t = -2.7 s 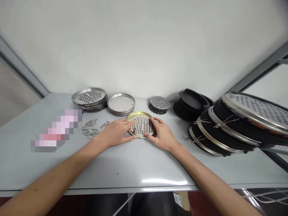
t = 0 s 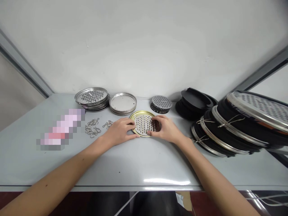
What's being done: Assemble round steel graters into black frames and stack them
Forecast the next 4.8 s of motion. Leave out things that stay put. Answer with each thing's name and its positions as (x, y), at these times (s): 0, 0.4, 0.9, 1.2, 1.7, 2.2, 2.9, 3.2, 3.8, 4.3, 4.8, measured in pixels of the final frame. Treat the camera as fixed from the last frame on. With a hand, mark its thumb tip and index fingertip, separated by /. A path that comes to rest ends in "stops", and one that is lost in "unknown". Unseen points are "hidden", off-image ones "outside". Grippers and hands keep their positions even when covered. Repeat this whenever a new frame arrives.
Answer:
left hand: (139, 136)/(136, 130) (139, 135)/(136, 130) (138, 133)/(137, 127) (137, 132)/(136, 123) (138, 135)/(138, 124) (138, 133)/(136, 123) (138, 133)/(137, 119) (138, 134)/(138, 122) (138, 138)/(138, 121) (138, 137)/(138, 138) (137, 136)/(140, 123)
right hand: (148, 133)/(151, 121) (147, 133)/(150, 120) (148, 132)/(151, 116) (151, 127)/(153, 118) (155, 124)/(154, 121) (153, 127)/(152, 121) (153, 125)/(152, 120) (152, 124)/(151, 120) (153, 123)/(152, 119) (157, 120)/(154, 117) (160, 121)/(157, 123)

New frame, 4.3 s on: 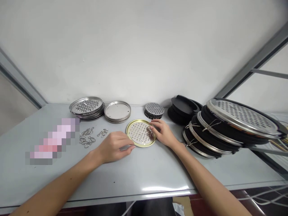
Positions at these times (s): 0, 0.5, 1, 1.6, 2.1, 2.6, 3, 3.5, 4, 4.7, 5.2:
gold-rimmed round grater tray: (141, 133) (140, 133) (139, 142) (138, 142) (138, 142) (138, 142) (138, 142) (138, 142) (138, 142) (137, 140) (137, 139)
left hand: (133, 144)/(133, 145) (131, 143)/(134, 130) (136, 152)/(139, 133) (134, 161)/(137, 127) (134, 160)/(136, 128) (134, 160)/(136, 129) (134, 160)/(136, 129) (134, 161)/(136, 129) (134, 160)/(136, 129) (132, 158)/(136, 129) (132, 158)/(136, 129)
right hand: (151, 126)/(148, 124) (153, 127)/(150, 129) (144, 135)/(140, 127) (140, 138)/(139, 128) (140, 140)/(139, 129) (139, 139)/(138, 129) (140, 139)/(138, 129) (140, 139)/(138, 130) (139, 140)/(137, 129) (143, 133)/(139, 126) (142, 135)/(139, 127)

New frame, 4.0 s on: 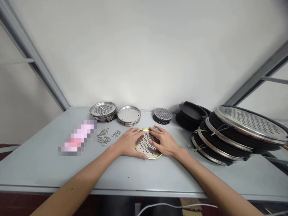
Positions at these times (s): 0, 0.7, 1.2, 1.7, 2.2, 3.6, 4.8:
left hand: (145, 160)/(147, 132) (144, 158)/(147, 132) (144, 157)/(146, 131) (143, 157)/(145, 132) (142, 157)/(145, 131) (142, 157)/(144, 128) (108, 113)/(109, 112)
right hand: (150, 142)/(148, 132) (153, 136)/(149, 130) (152, 137)/(149, 130) (151, 137)/(148, 130) (155, 133)/(152, 130) (153, 139)/(151, 131) (156, 135)/(154, 131)

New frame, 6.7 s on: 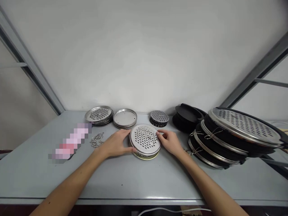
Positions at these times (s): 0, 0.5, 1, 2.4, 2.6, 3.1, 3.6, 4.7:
left hand: (136, 150)/(136, 130) (135, 157)/(136, 136) (135, 158)/(137, 134) (136, 158)/(137, 129) (137, 158)/(139, 130) (137, 159)/(138, 134) (137, 160)/(138, 134) (132, 139)/(138, 133)
right hand: (157, 132)/(156, 134) (156, 134)/(156, 138) (157, 133)/(156, 136) (154, 160)/(149, 133) (154, 160)/(150, 133) (154, 161)/(149, 134) (153, 161)/(149, 135) (155, 141)/(152, 129)

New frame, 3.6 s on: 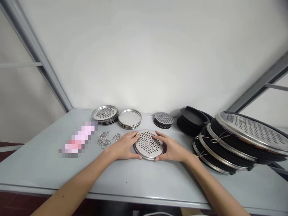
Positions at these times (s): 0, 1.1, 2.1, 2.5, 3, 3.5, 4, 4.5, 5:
perforated round steel lid: (149, 144) (150, 136) (152, 134) (153, 136) (155, 131) (153, 136) (154, 131) (155, 137) (152, 135)
left hand: (142, 160)/(143, 134) (137, 139)/(143, 133) (140, 141)/(148, 134) (139, 140)/(144, 132) (142, 141)/(146, 128) (139, 139)/(144, 133) (141, 140)/(145, 129) (140, 140)/(145, 132) (142, 142)/(145, 129)
right hand: (158, 162)/(153, 136) (160, 142)/(157, 130) (162, 139)/(159, 131) (161, 138)/(160, 127) (165, 137)/(162, 132) (162, 139)/(160, 129) (168, 137)/(165, 131) (163, 137)/(162, 128) (165, 139)/(161, 133)

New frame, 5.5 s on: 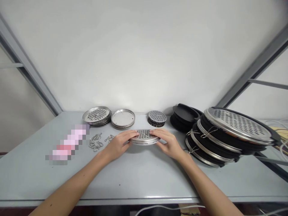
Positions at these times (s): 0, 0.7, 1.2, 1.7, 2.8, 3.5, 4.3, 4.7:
perforated round steel lid: (144, 136) (143, 140) (143, 140) (142, 141) (143, 144) (150, 132) (146, 143) (147, 143)
round black plastic frame: (186, 113) (186, 113) (186, 113) (186, 114) (134, 125) (121, 124) (133, 150) (133, 151)
left hand: (132, 141)/(139, 134) (134, 148)/(137, 139) (134, 150)/(138, 140) (134, 148)/(137, 141) (120, 125)/(124, 119) (117, 129)/(120, 123) (128, 162)/(134, 136) (130, 166)/(134, 133)
right hand: (155, 140)/(150, 133) (148, 159)/(142, 146) (169, 110)/(176, 102) (174, 114)/(175, 112) (151, 130)/(148, 120) (158, 142)/(153, 133) (156, 161)/(147, 152) (157, 152)/(154, 134)

